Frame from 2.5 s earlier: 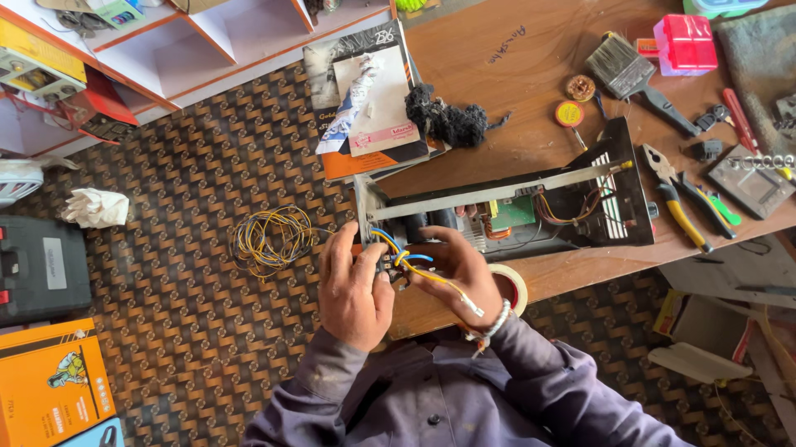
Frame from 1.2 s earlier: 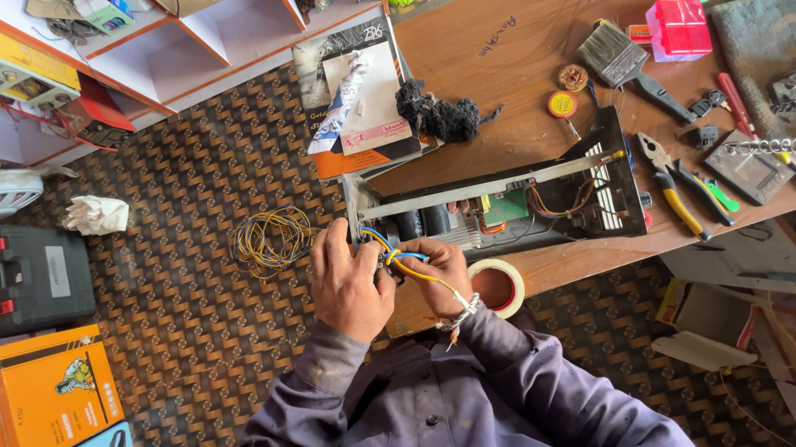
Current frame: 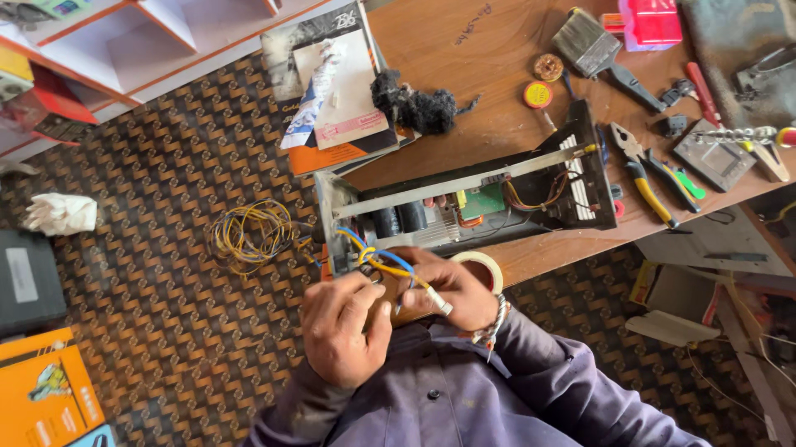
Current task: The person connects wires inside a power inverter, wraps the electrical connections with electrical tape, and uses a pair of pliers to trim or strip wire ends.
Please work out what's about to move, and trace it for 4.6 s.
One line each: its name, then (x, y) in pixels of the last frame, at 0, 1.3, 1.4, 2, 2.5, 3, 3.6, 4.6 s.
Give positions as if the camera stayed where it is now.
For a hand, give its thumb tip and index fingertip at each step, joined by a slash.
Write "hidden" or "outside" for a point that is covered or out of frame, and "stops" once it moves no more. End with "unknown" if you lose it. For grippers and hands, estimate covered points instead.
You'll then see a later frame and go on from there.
yellow and black handled pliers: (647, 173) (625, 162) (637, 178) (578, 390) (447, 422) (452, 416) (446, 415) (441, 416)
knotted yellow and blue wires: (388, 266) (351, 253) (353, 254) (343, 286) (330, 290) (323, 291) stops
left hand: (385, 304)/(378, 283) (383, 289)/(387, 273) (382, 285)/(386, 272) (372, 331)/(378, 324) (367, 350)/(375, 345) (365, 351)/(374, 348) stops
right hand: (407, 301)/(392, 294) (638, 206)/(644, 203) (659, 212)/(648, 216) outside/(556, 428) outside outside outside outside

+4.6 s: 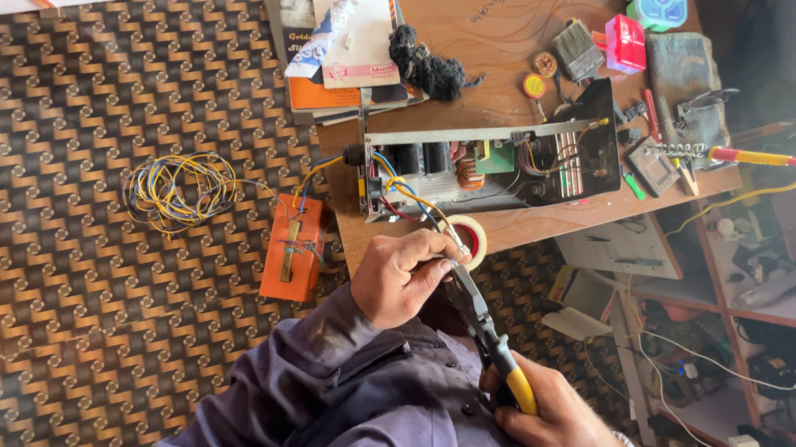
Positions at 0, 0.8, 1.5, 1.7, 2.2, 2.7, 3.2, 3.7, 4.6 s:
yellow and black handled pliers: (490, 340) (494, 341) (501, 350) (504, 350) (502, 346) (496, 347) (496, 346) (555, 363) (515, 323)
knotted yellow and blue wires: (412, 196) (413, 195) (414, 189) (413, 193) (414, 201) (414, 203) (414, 202) (415, 197) (434, 195)
left hand: (448, 261)/(457, 255) (447, 262)/(459, 257) (434, 240)/(446, 231) (445, 251)/(453, 241) (445, 265)/(457, 258) (439, 269)/(451, 268) (443, 267)/(454, 265) (439, 259)/(452, 251) (472, 226)/(473, 210)
right hand: (506, 421)/(489, 390) (509, 419)/(492, 393) (519, 433)/(492, 399) (525, 442)/(494, 409) (538, 441)/(494, 409) (533, 442)/(501, 410) (530, 437)/(516, 408) outside/(557, 431) (520, 385)/(509, 364)

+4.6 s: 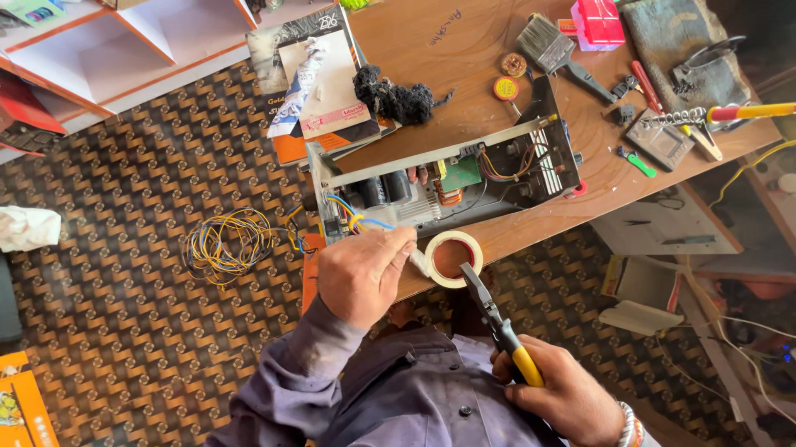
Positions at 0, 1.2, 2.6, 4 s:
yellow and black handled pliers: (501, 329) (471, 340) (467, 340) (497, 335)
knotted yellow and blue wires: (368, 223) (343, 213) (349, 219) (379, 236)
left hand: (412, 245)/(408, 231) (399, 256)/(401, 252) (393, 276)/(398, 270) (390, 278)/(380, 258)
right hand: (512, 393)/(501, 373) (497, 425)/(474, 400) (492, 418)/(483, 405) (504, 401)/(491, 379)

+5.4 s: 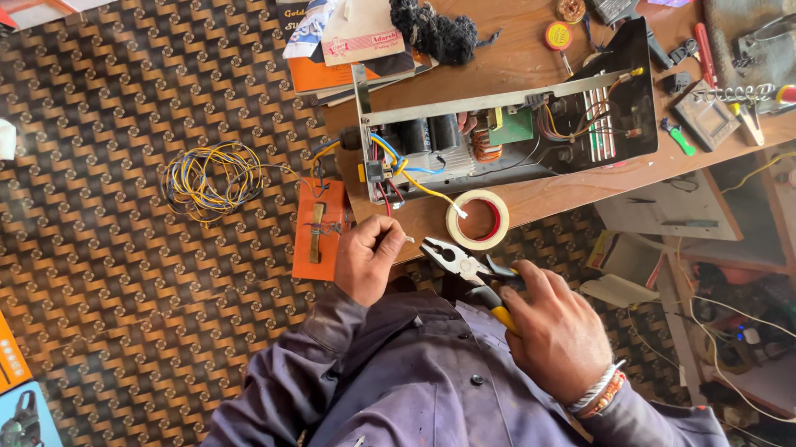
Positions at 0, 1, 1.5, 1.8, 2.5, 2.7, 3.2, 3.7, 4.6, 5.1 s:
yellow and black handled pliers: (481, 279) (477, 281) (479, 283) (479, 280) (479, 281) (480, 282) (501, 294) (500, 296) (456, 265) (453, 265)
small white wire sleeve: (408, 238) (415, 246) (417, 247) (416, 247) (417, 247) (418, 248) (419, 224) (419, 208) (425, 214) (423, 218)
left hand: (401, 231)/(401, 238) (411, 239)/(404, 239) (412, 240)/(404, 239) (412, 239)/(403, 239) (412, 240)/(404, 240) (412, 240)/(405, 240) (404, 229)/(412, 219) (388, 201)/(407, 208) (407, 207)/(413, 213) (404, 211)/(412, 215)
right hand: (507, 322)/(504, 291) (512, 323)/(502, 291) (510, 322)/(504, 294) (511, 320)/(503, 290) (512, 314)/(508, 298) (507, 314)/(508, 298) (524, 336)/(516, 306) (523, 342)/(514, 307) (476, 321)/(465, 297) (475, 317)/(476, 300)

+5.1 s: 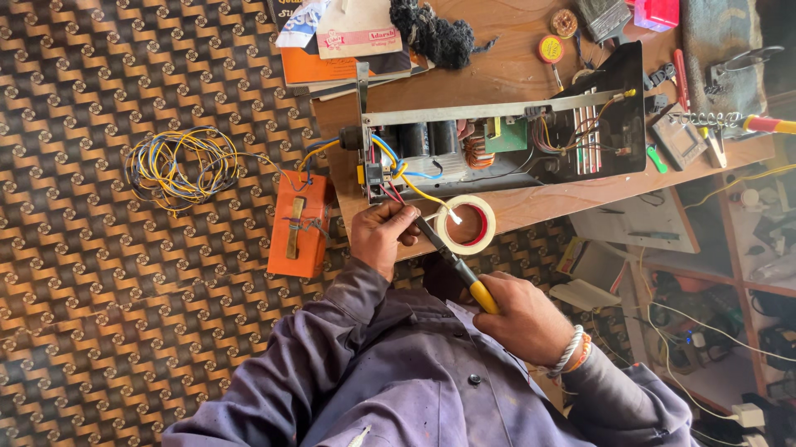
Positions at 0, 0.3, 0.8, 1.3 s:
yellow and black handled pliers: (459, 266) (458, 266) (463, 280) (649, 214)
right hand: (479, 319)/(480, 302) (473, 318)/(476, 296) (489, 328)/(493, 306) (621, 246)/(646, 242)

